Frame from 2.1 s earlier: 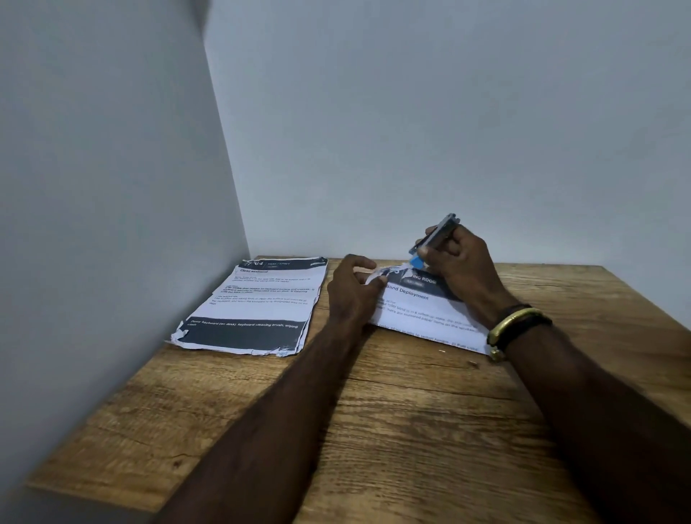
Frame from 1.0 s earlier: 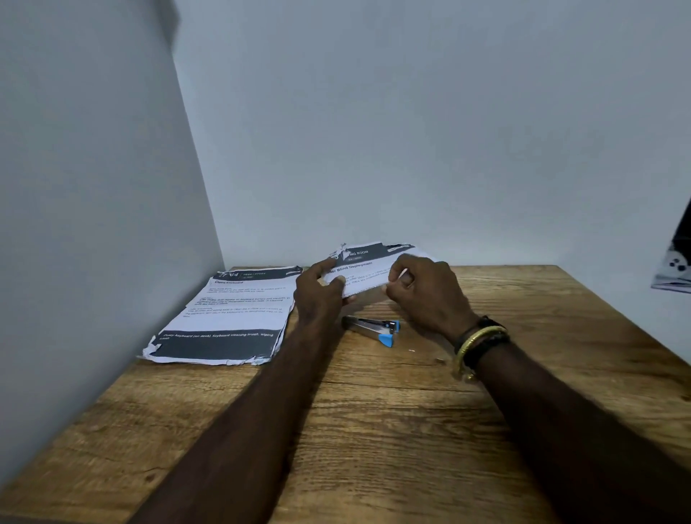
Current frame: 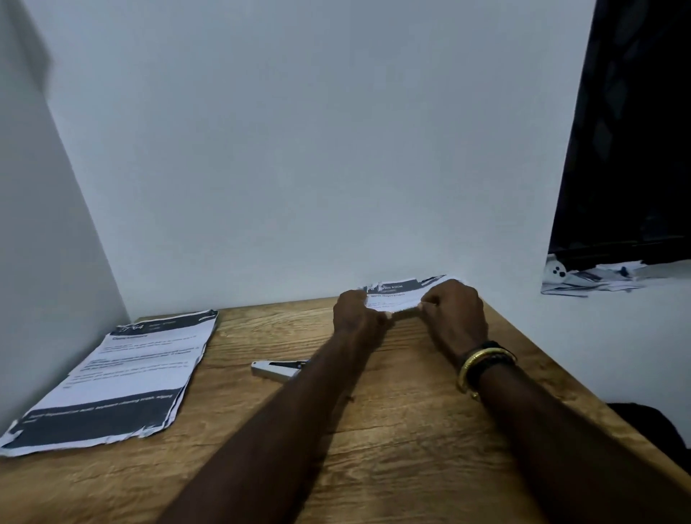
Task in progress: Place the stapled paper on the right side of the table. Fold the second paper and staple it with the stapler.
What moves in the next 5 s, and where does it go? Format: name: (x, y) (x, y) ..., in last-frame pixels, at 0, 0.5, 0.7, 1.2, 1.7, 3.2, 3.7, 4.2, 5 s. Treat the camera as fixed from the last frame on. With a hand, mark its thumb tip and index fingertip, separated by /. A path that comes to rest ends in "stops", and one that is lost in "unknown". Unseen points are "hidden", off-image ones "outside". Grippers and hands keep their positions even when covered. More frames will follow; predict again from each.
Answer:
printed paper sheet with torn dark header: (406, 295) (412, 301) (410, 300) (425, 299) stops
printed paper sheet numbered 64: (130, 375) (130, 375) (130, 375) (130, 375) (130, 375) (141, 355) (172, 335) (269, 326) (303, 345)
left hand: (381, 316)/(372, 302) (400, 312)/(379, 308) (395, 307)/(378, 297) (371, 283)/(377, 287) (252, 301)/(259, 305) (141, 339)/(152, 336) (149, 317)/(156, 311) (208, 327)/(220, 311) (247, 319)/(248, 311)
right hand: (425, 307)/(434, 321) (433, 310)/(427, 315) (426, 305)/(420, 307) (382, 284)/(375, 285) (263, 301)/(253, 307) (181, 337)/(188, 339) (211, 321)/(219, 319) (304, 312)/(311, 309) (333, 310)/(339, 306)

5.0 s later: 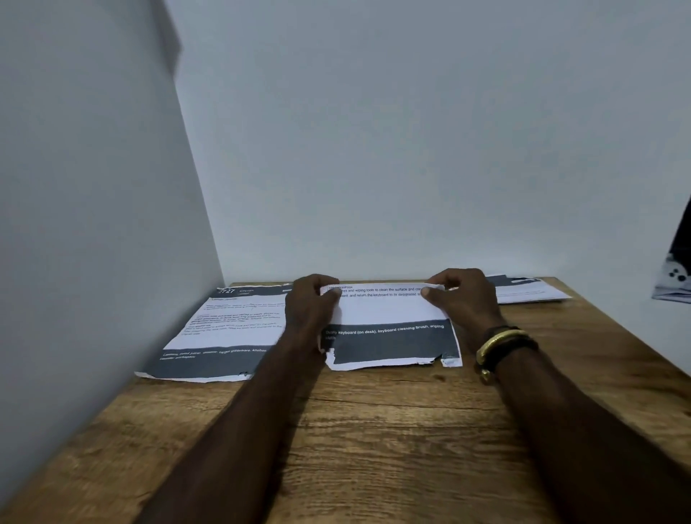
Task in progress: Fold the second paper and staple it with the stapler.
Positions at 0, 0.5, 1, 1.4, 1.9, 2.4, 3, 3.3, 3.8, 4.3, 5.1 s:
printed paper sheet numbered 64: (389, 322) (391, 267) (385, 290) (383, 303) (383, 304) (369, 313) (384, 320) (385, 322) (384, 322) (386, 320) (378, 300)
metal stapler with blue tips: (372, 344) (372, 344) (372, 344) (372, 344) (359, 346) (378, 290) (376, 254) (367, 263) (368, 264) (372, 255) (371, 347)
left hand: (337, 291)/(338, 284) (323, 241)/(328, 259) (349, 309)/(351, 281) (353, 316)/(352, 293) (349, 317)/(350, 296) (350, 309)/(347, 295) (347, 312)/(354, 289) (349, 309)/(354, 288) (350, 308)/(355, 289) (354, 303)/(353, 286) (345, 304)/(339, 289)
right hand: (422, 291)/(427, 287) (434, 239)/(439, 244) (424, 283)/(434, 294) (419, 313)/(423, 317) (368, 356)/(379, 350) (377, 291)/(377, 298) (376, 264)/(375, 255) (371, 273)/(368, 263) (367, 272)/(367, 265) (369, 261)/(372, 254) (369, 354)/(383, 347)

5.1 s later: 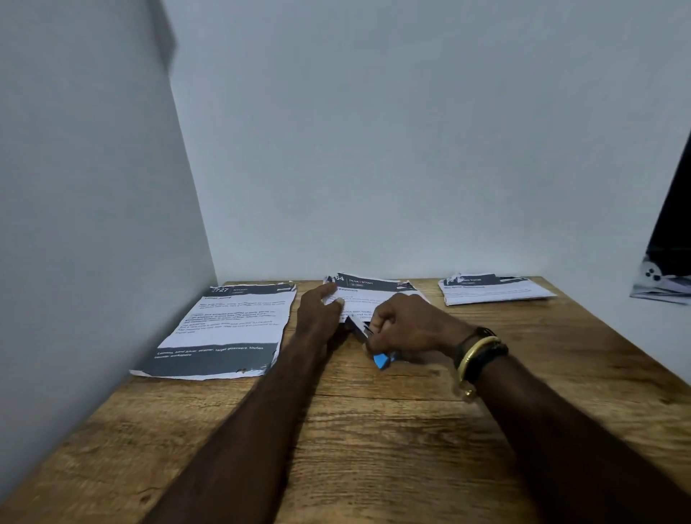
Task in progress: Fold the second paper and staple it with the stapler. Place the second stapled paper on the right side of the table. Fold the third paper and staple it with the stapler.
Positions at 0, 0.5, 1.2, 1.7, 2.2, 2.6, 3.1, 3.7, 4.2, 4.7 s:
printed paper sheet numbered 64: (373, 298) (365, 294) (395, 269) (470, 265) (501, 282) (495, 286) (511, 290) stops
printed paper sheet numbered 727: (225, 328) (225, 328) (225, 328) (225, 328) (225, 328) (225, 328) (225, 328) (225, 328) (230, 329) (270, 307)
left hand: (341, 302)/(334, 287) (339, 299)/(327, 284) (376, 284)/(352, 272) (456, 288)/(427, 273) (467, 303)/(449, 290) (458, 309)/(448, 298) (424, 256)/(424, 266) (269, 294)/(276, 295) (245, 314)/(248, 301) (259, 290)/(262, 280)
right hand: (365, 350)/(379, 343) (355, 349)/(376, 344) (409, 277)/(408, 276) (487, 285)/(485, 278) (515, 301)/(508, 298) (520, 302)/(511, 306) (440, 271)/(432, 270) (289, 311)/(290, 311) (277, 309)/(286, 302) (316, 303)/(300, 289)

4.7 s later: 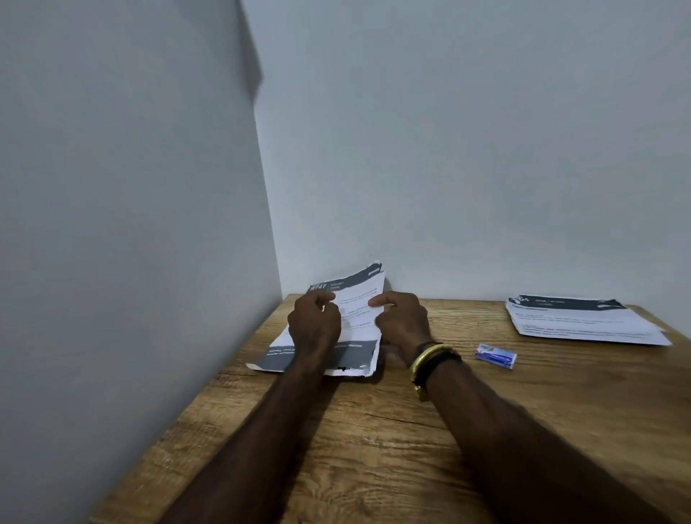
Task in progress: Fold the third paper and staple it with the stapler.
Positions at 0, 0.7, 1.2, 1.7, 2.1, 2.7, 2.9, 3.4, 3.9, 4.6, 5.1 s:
printed paper sheet numbered 727: (338, 323) (455, 325) (468, 333) (483, 352) (477, 319) (455, 320) (453, 330) (446, 327) (432, 335) (453, 339) (453, 341)
metal stapler with blue tips: (454, 371) (454, 371) (454, 371) (454, 371) (454, 371) (454, 371) (454, 371) (441, 369) (465, 299) (464, 283) (464, 284)
left hand: (329, 306)/(332, 295) (405, 310)/(410, 298) (421, 316)/(420, 308) (428, 320)/(421, 308) (422, 275)/(420, 282) (424, 323)/(418, 301) (424, 338)/(421, 317) (418, 330)/(403, 309) (417, 345)/(400, 313) (418, 347)/(411, 299) (420, 348)/(412, 301)
right hand: (385, 322)/(369, 307) (518, 325)/(505, 306) (524, 325)/(522, 314) (539, 316)/(536, 308) (550, 277)/(548, 277) (504, 320)/(513, 332) (500, 343)/(508, 350) (441, 379)/(454, 372) (456, 297)/(457, 309) (456, 288)/(457, 283) (456, 286)/(457, 285)

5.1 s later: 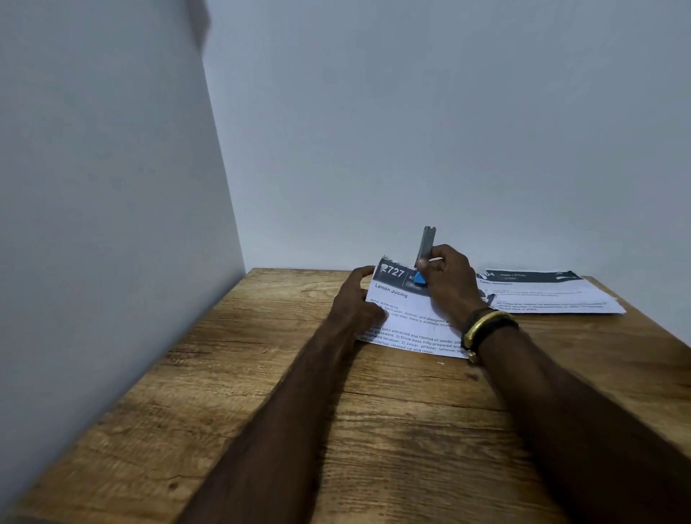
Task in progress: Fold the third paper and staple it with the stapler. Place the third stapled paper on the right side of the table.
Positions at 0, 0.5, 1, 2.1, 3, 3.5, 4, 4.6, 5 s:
printed paper sheet numbered 727: (416, 313) (414, 309) (395, 296) (470, 265) (546, 289) (544, 290) (554, 293) stops
metal stapler with blue tips: (424, 255) (433, 238) (405, 350) (423, 343) (423, 343) (423, 343) (423, 343) (422, 334) (416, 339)
small blue staple box: (460, 328) (460, 328) (460, 328) (460, 328) (460, 328) (460, 328) (460, 328) (454, 323) (454, 314)
left hand: (380, 321)/(375, 274) (377, 311)/(371, 276) (368, 300)/(370, 286) (441, 284)/(423, 271) (518, 309)/(498, 296) (497, 294)/(498, 295) (457, 319)/(447, 306) (426, 346)/(414, 331) (427, 314)/(397, 302)
right hand: (419, 258)/(421, 258) (425, 242)/(430, 239) (399, 358)/(407, 341) (487, 280)/(485, 284) (567, 307)/(562, 309) (561, 302)/(553, 296) (459, 325)/(459, 310) (450, 324)/(453, 318) (445, 317)/(451, 308)

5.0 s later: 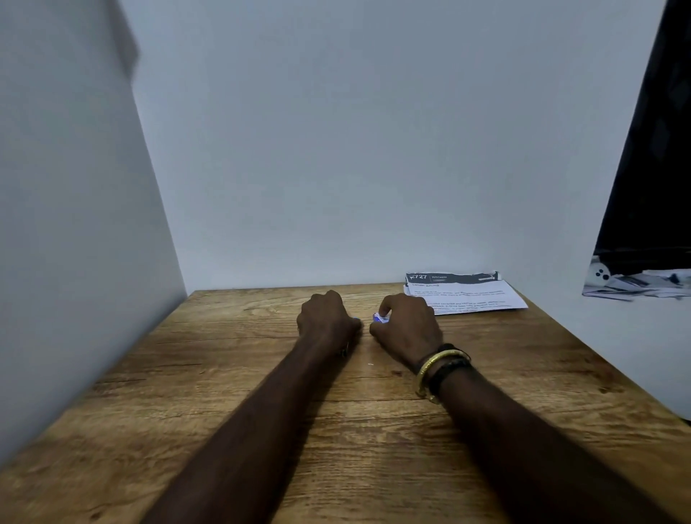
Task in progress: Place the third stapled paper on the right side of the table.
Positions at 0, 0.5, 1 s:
left hand: (361, 321)/(334, 312) (358, 316)/(333, 311) (350, 295)/(328, 304)
right hand: (375, 322)/(380, 314) (373, 322)/(383, 317) (399, 308)/(398, 313)

